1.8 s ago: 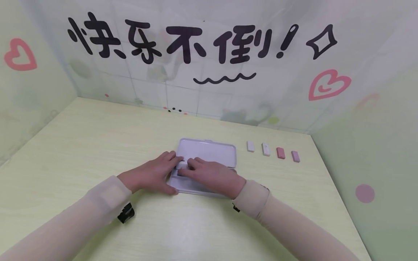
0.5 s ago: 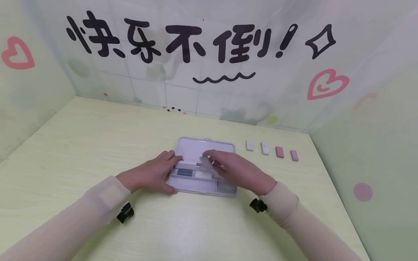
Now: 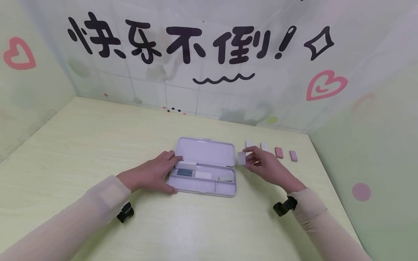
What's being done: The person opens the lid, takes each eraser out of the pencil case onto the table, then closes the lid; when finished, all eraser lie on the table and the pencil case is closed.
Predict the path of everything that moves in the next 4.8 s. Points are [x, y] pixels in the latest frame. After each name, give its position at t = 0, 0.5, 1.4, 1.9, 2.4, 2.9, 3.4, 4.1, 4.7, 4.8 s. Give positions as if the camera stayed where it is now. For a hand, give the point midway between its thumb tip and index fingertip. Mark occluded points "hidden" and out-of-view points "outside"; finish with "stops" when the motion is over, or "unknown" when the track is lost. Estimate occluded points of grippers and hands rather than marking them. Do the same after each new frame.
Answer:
grey eraser: [242, 159] [249, 163] stops
right hand: [246, 160] [254, 164] [255, 168] [256, 167] [247, 161] [226, 179] [226, 180] [226, 180] stops

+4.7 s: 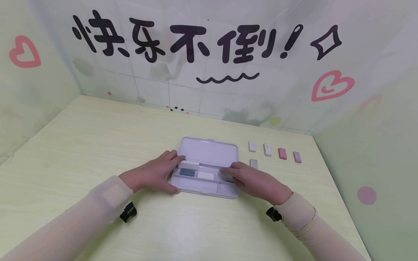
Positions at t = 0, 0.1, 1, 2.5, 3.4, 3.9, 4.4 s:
small pale green eraser: [226, 176] [226, 176] [257, 164] [273, 169] stops
right hand: [229, 178] [229, 178] [260, 166] [275, 170] [218, 172] [207, 176] [208, 176]

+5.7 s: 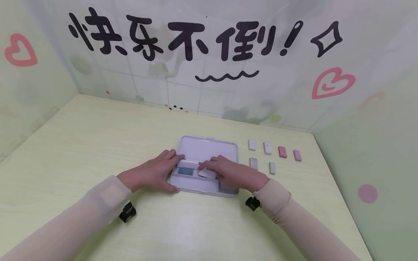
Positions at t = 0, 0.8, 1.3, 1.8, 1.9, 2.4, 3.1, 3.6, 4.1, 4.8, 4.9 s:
white eraser: [207, 174] [210, 172] [211, 172] [213, 167] [213, 166] [222, 163] [256, 167] [283, 168] [288, 174] stops
right hand: [208, 174] [211, 173] [213, 173] [214, 170] [215, 169] [224, 166] [259, 170] [286, 171] [290, 176] stops

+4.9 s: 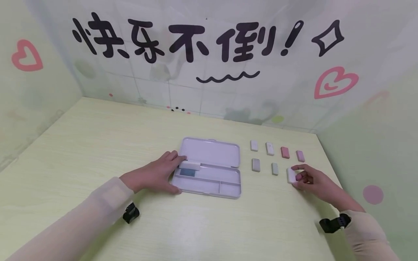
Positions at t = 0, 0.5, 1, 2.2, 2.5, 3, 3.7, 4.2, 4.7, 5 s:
long white eraser: [190, 165] [190, 165] [190, 165] [187, 165] [186, 165] [192, 167] [193, 167] [195, 167] [205, 166] [221, 163]
right hand: [294, 178] [294, 168] [246, 166] [188, 167] [188, 169] [193, 170] [195, 170] [196, 168] [205, 167] [222, 165]

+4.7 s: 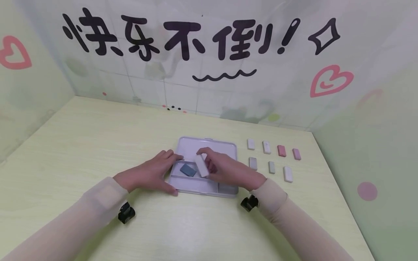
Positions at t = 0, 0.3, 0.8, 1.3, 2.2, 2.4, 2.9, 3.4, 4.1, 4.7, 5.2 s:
long white eraser: [202, 166] [218, 163] [262, 166] [296, 170] [303, 177] stops
right hand: [202, 167] [219, 165] [264, 168] [300, 172] [309, 179] [309, 180] [309, 179] [313, 173] [242, 163] [197, 169] [188, 170]

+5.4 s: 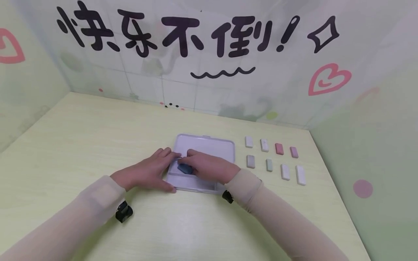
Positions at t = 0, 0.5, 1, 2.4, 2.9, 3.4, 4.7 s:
dark blue eraser: [185, 168] [187, 168] [187, 167] [199, 162] [239, 164] [286, 167] [316, 178]
right hand: [185, 168] [187, 167] [188, 166] [201, 165] [243, 166] [290, 169] [320, 180]

